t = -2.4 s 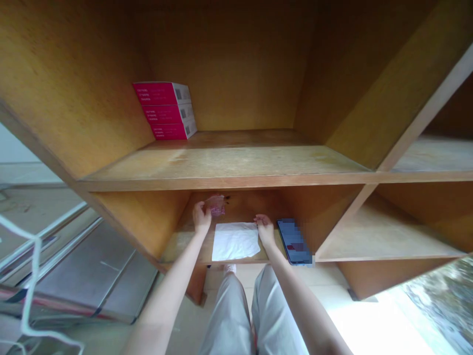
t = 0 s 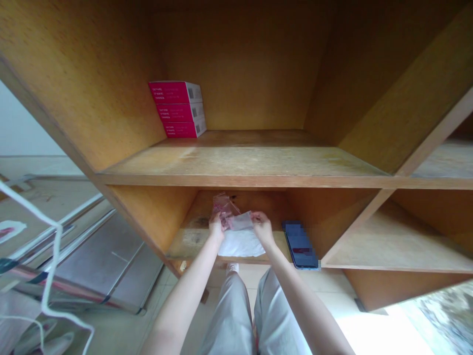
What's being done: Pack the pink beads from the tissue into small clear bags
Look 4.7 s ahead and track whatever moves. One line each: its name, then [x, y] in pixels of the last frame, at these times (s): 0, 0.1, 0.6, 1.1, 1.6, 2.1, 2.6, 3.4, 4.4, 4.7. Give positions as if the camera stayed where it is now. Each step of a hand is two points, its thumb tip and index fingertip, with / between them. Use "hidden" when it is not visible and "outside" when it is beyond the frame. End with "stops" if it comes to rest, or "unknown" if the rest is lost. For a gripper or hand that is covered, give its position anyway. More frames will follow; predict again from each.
small clear zip bag: [240, 221] [246, 219] [256, 226] [255, 226] [254, 226] [254, 225] [249, 232] [241, 236] [235, 235] [236, 235]
bunch of pinkish clear bags: [227, 213] [222, 210] [222, 202] [218, 200] [216, 205] stops
left hand: [221, 212]/[224, 213] [218, 209]/[220, 208] [227, 207]/[225, 206] [223, 208]/[220, 200] [235, 232]/[236, 222] [235, 232]/[235, 221] [233, 230]/[234, 218] [240, 226]/[241, 229] [235, 227]/[236, 230] [232, 228]/[235, 230]
right hand: [253, 219]/[252, 217] [257, 217]/[256, 216] [262, 220]/[263, 219] [262, 220]/[261, 219] [260, 220]/[259, 219] [260, 220]/[260, 218] [253, 226]/[252, 223] [243, 227]/[242, 225] [238, 230]/[232, 232] [238, 229]/[236, 232]

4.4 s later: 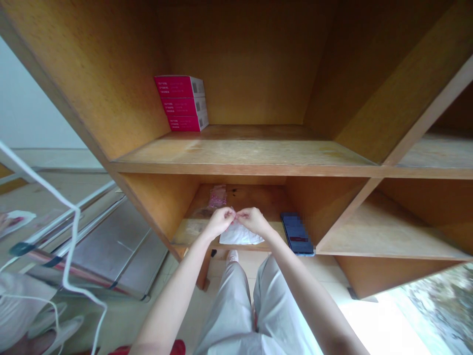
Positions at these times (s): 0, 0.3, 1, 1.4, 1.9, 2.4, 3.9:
left hand: [236, 215]/[236, 218] [233, 217]/[236, 219] [233, 215]/[234, 220] [234, 214]/[231, 223] [235, 214]/[234, 221] [245, 230]/[240, 210] [235, 228]/[235, 215]
right hand: [239, 218]/[233, 220] [239, 218]/[237, 220] [241, 215]/[240, 218] [243, 215]/[236, 215] [238, 219]/[238, 218] [241, 222]/[240, 223] [251, 205]/[244, 203]

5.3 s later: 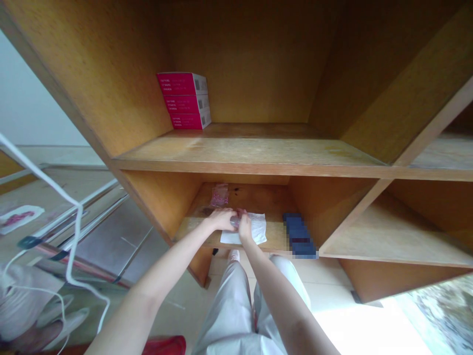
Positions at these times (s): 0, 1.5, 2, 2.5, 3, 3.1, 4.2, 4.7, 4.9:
small clear zip bag: [234, 221] [237, 222] [234, 218] [233, 206] [239, 205] [242, 207] [248, 223] [246, 224] [245, 226]
left hand: [237, 231]/[237, 219] [236, 230]/[239, 220] [235, 229]/[234, 215] [237, 212]/[234, 200] [242, 208]/[241, 203] [239, 203]/[240, 204] [245, 217]/[246, 220] stops

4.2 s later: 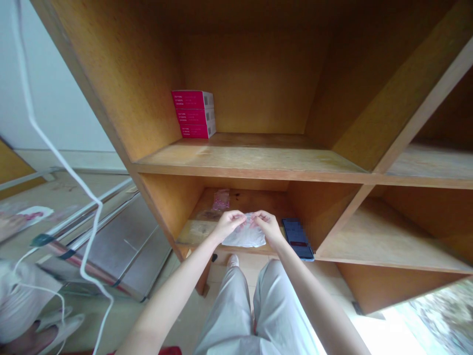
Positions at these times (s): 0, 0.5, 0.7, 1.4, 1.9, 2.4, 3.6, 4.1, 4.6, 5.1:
small clear zip bag: [249, 224] [248, 225] [246, 226] [246, 229] [248, 229] [244, 221] hidden [263, 205] stops
left hand: [247, 218]/[247, 222] [247, 219]/[247, 223] [247, 219]/[246, 223] [244, 226]/[245, 230] [243, 226]/[246, 231] [237, 213]/[238, 216] [219, 221]/[221, 220] [218, 221]/[221, 221] [219, 221]/[221, 219] [224, 205]/[223, 201]
right hand: [254, 218]/[252, 220] [250, 219]/[248, 220] [249, 220]/[248, 220] [251, 225]/[248, 229] [254, 224]/[249, 227] [254, 223]/[254, 218] unknown

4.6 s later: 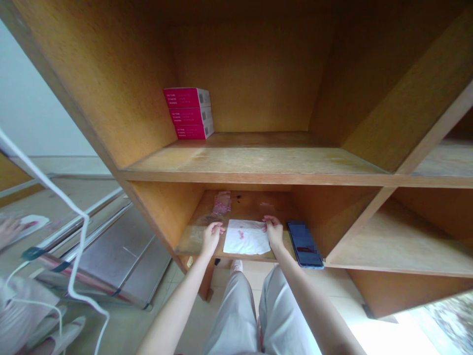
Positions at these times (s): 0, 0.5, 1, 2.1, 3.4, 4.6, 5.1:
small clear zip bag: hidden hidden hidden [223, 198] [234, 219] [234, 231] [235, 230]
left hand: [219, 226]/[222, 224] [224, 209]/[223, 204] [221, 207]/[222, 209] [226, 205]/[224, 205] [222, 216]/[223, 215] [232, 229]/[233, 235] [232, 231]/[233, 235]
right hand: [267, 220]/[264, 218] [271, 221]/[268, 219] [270, 222]/[267, 219] [270, 222]/[267, 219] [258, 223]/[254, 220] [236, 234]/[233, 233] [237, 235]/[233, 234]

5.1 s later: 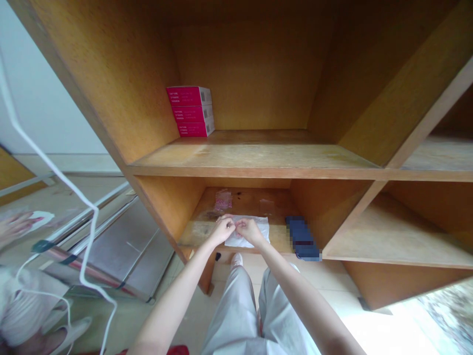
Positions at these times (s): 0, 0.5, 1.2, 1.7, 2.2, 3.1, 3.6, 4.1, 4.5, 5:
small clear zip bag: [236, 225] [236, 223] [234, 222] [234, 222] [231, 226] [226, 220] [231, 225] [236, 224] [238, 224] [241, 223]
left hand: [233, 226]/[234, 229] [233, 226]/[232, 229] [231, 226]/[230, 230] [230, 226]/[230, 229] [234, 234]/[232, 215] [233, 225]/[232, 215] [237, 231]/[236, 221] [239, 232]/[241, 220] stops
right hand: [238, 229]/[234, 228] [237, 228]/[236, 224] [237, 227]/[232, 226] [233, 227]/[227, 224] [233, 229]/[229, 221] [255, 211]/[247, 210] [252, 211]/[241, 210] unknown

